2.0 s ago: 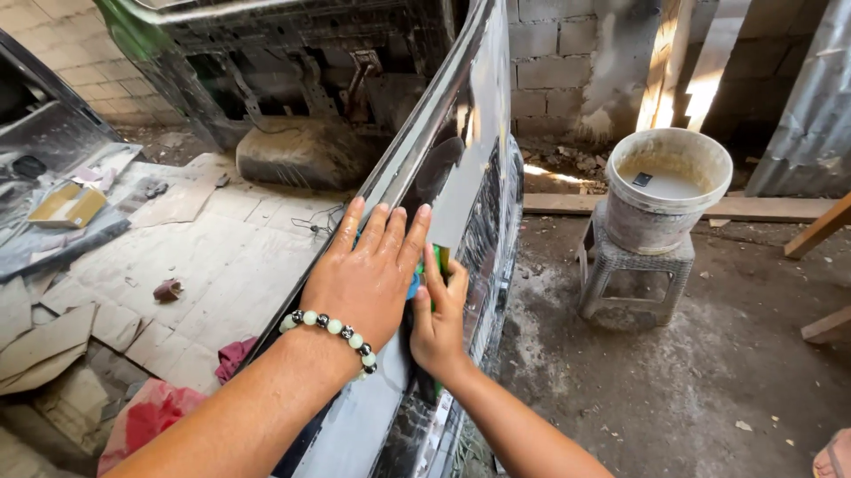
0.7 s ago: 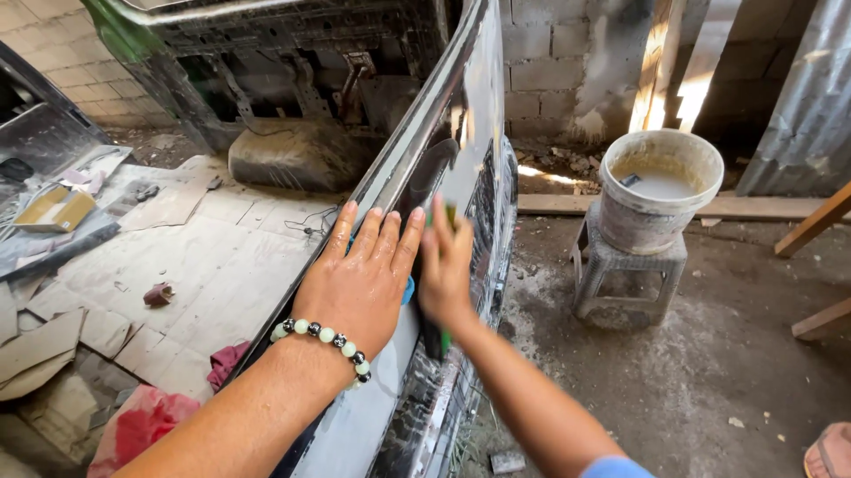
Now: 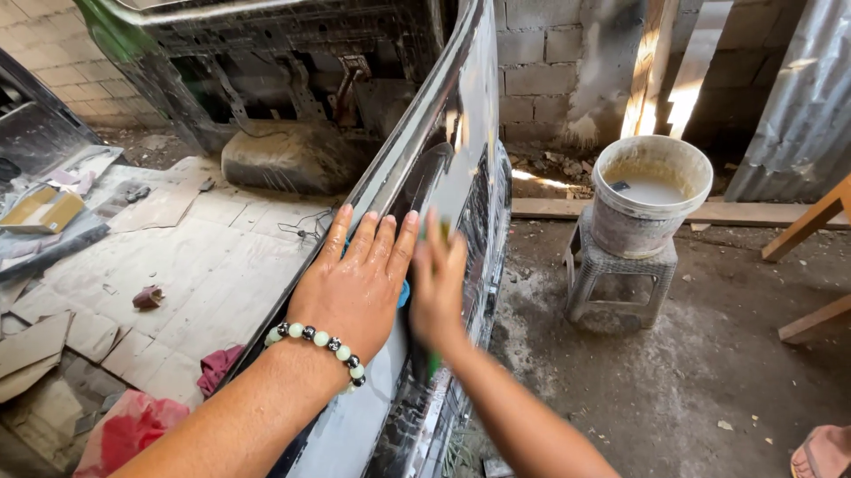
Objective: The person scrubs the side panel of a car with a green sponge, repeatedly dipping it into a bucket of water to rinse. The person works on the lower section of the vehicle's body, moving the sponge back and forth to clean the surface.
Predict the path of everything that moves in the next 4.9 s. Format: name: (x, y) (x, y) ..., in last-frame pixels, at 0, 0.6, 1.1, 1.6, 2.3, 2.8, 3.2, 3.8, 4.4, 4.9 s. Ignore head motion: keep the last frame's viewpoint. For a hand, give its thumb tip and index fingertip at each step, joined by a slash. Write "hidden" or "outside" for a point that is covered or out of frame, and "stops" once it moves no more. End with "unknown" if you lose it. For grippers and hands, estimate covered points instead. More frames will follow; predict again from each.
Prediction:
green and black sanding sponge block: (429, 297) (429, 313) (436, 301) (445, 269) (417, 368) (423, 368) (421, 386) (437, 332) (462, 242) (455, 245)
left hand: (397, 279)/(412, 209) (394, 280)/(410, 209) (395, 277)/(410, 210) (399, 275)/(411, 211) (394, 283)/(411, 227) (391, 286)/(410, 230) (395, 281)/(411, 229) (400, 279)/(417, 225) stops
right hand: (421, 247)/(431, 212) (421, 271)/(433, 237) (433, 238)/(445, 207) (440, 208)/(453, 178) (408, 324)/(422, 286) (417, 324)/(429, 287) (419, 327)/(431, 291) (437, 280)/(448, 248) (466, 175)/(476, 159) (459, 184)/(469, 167)

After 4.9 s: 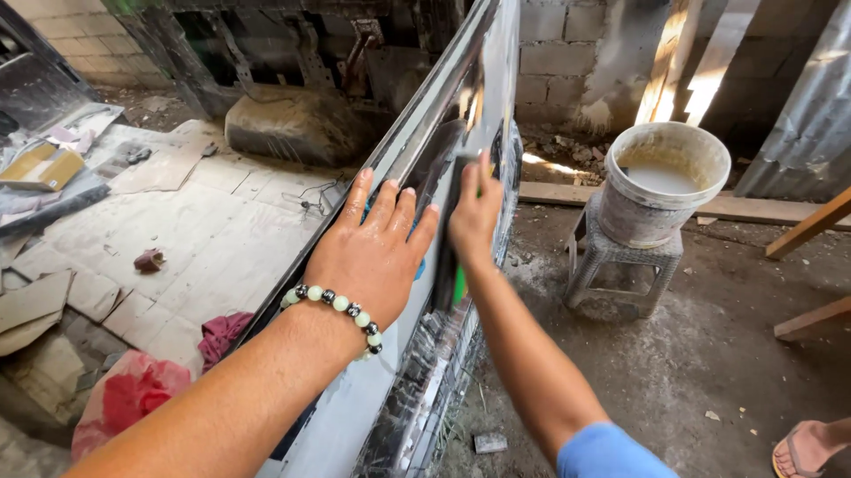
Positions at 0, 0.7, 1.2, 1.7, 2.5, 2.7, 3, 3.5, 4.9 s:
green and black sanding sponge block: (461, 231) (432, 300) (437, 289) (416, 343) (411, 357) (432, 301) (385, 424) (409, 370) (423, 327)
small blue cloth: (419, 268) (416, 271) (418, 268) (415, 273) hidden hidden hidden (398, 298) (405, 301)
left hand: (409, 259)/(427, 205) (406, 263)/(429, 200) (411, 253)/(427, 199) (405, 251)/(425, 196) (410, 243)/(411, 221) (409, 249)/(402, 234) (421, 213)/(412, 201) (389, 282)/(395, 256) (398, 276)/(406, 246)
right hand: (470, 169)/(480, 152) (427, 252)/(444, 216) (435, 238)/(450, 206) (403, 305)/(423, 261) (401, 323)/(418, 282) (428, 257)/(442, 221) (378, 394)/(398, 345) (397, 322)/(418, 281) (416, 274)/(435, 233)

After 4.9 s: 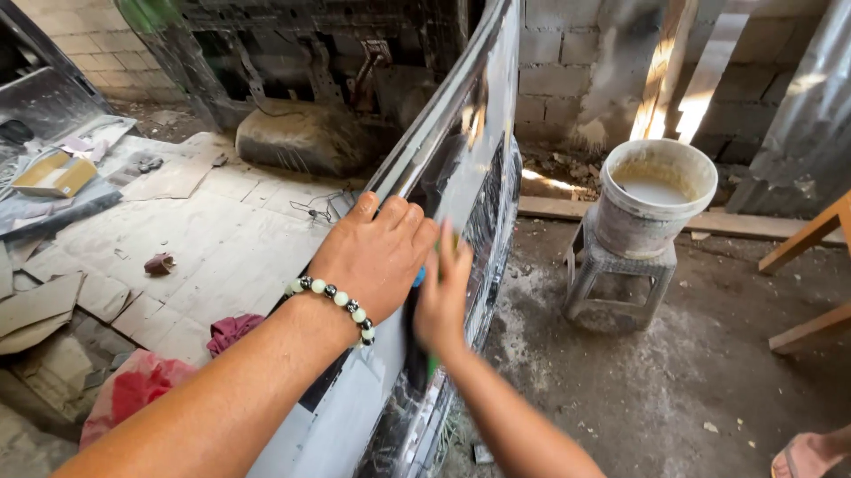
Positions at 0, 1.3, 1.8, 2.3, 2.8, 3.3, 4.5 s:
green and black sanding sponge block: (431, 308) (421, 340) (410, 359) (424, 326) (441, 288) (444, 301) (446, 304)
left hand: (411, 253)/(419, 226) (413, 253)/(410, 240) (410, 255)/(411, 235) (417, 253)/(415, 237) (417, 252)/(419, 233) (415, 255)/(415, 239) (419, 262)/(418, 247)
right hand: (425, 258)/(444, 221) (414, 295)/(436, 256) (399, 325)/(416, 284) (425, 271)/(439, 237) (449, 224)/(463, 199) (451, 236)/(463, 217) (455, 241)/(468, 223)

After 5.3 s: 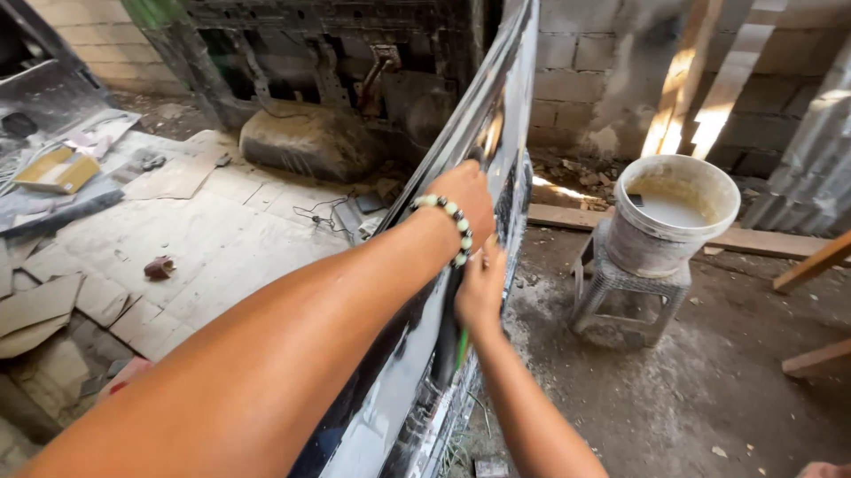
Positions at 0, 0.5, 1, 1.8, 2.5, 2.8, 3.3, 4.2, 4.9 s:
green and black sanding sponge block: (461, 316) (468, 262) (458, 290) (458, 287) (468, 251) (477, 232) (474, 257) (464, 279) (450, 321)
small blue cloth: hidden hidden (454, 258) (455, 249) (459, 249) (459, 244) (460, 243) (460, 246) (431, 255)
left hand: (474, 236)/(465, 224) (469, 206)/(452, 199) (445, 232)/(436, 226) (449, 223)/(444, 211) (451, 223)/(447, 213) (451, 216)/(454, 201) (453, 215)/(456, 197) (456, 218)/(457, 201) (456, 246)/(460, 230)
right hand: (475, 249)/(472, 232) (481, 198)/(489, 180) (463, 224)/(479, 198) (462, 219)/(480, 186) (468, 196)/(486, 161) (476, 179)/(494, 147) (468, 212)/(486, 175) (449, 245)/(466, 206) (444, 267)/(457, 238)

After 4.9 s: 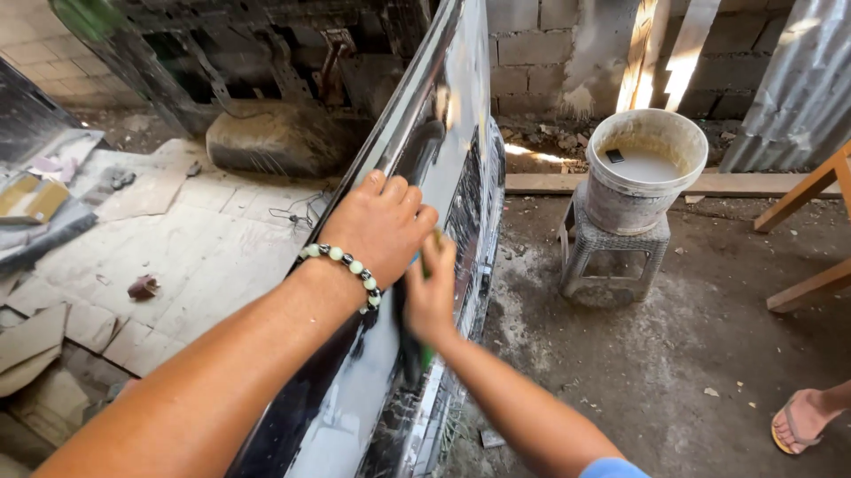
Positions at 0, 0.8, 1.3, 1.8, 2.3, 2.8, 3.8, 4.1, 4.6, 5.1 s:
green and black sanding sponge block: (419, 308) (411, 296) (407, 286) (407, 291) (407, 288) (406, 290) (409, 295) (409, 292) stops
small blue cloth: (389, 245) (362, 257) (362, 266) (358, 267) (356, 262) stops
left hand: (412, 235)/(416, 217) (406, 286)/(406, 258) (411, 286)/(406, 262) (404, 288)/(406, 255) (403, 290)/(410, 257) (407, 289)/(409, 253) (405, 289)/(408, 256) (405, 291)/(407, 258) (403, 290)/(399, 266) (407, 282)/(404, 259)
right hand: (408, 255)/(420, 225) (471, 266)/(430, 236) (415, 194)/(421, 151) (416, 253)/(427, 213) (428, 277)/(435, 242) (427, 272)/(431, 238) (428, 266)/(437, 233) (430, 263)/(442, 231) (427, 264)/(439, 237) (425, 254)/(440, 227)

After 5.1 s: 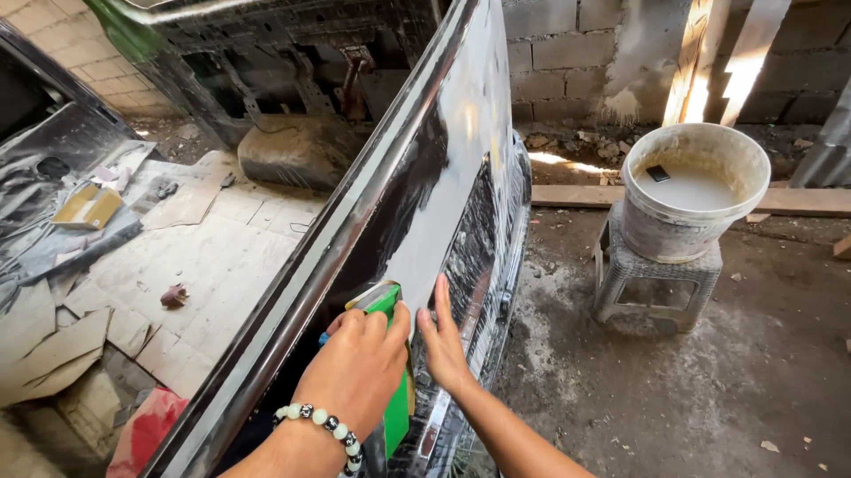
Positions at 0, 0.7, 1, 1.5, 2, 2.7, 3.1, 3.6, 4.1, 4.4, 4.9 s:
green and black sanding sponge block: (390, 372) (390, 368) (388, 364) (391, 380) (400, 373) (431, 363) (438, 348) (451, 309) (448, 313) (461, 277) (450, 289)
small blue cloth: (324, 339) (328, 338) (329, 333) (329, 334) (361, 338) (405, 343) (411, 348) (411, 354) (413, 338) (426, 292) hidden
left hand: (382, 365)/(384, 333) (385, 363)/(384, 333) (382, 361)/(382, 333) (388, 370)/(387, 347) (388, 366)/(392, 339) (397, 328)/(398, 316) (399, 331)/(399, 317) (399, 334)/(402, 317) (399, 321)/(401, 309) (421, 274)/(418, 262) (443, 219)/(437, 210)
right hand: (424, 309)/(445, 276) (434, 280)/(452, 253) (414, 343)/(430, 304) (422, 341)/(431, 308) (381, 407)/(436, 329) (426, 340)/(455, 312) (429, 326)/(455, 298) (448, 282)/(470, 262) (442, 286)/(463, 263) (455, 258)/(475, 239) (443, 267)/(467, 243)

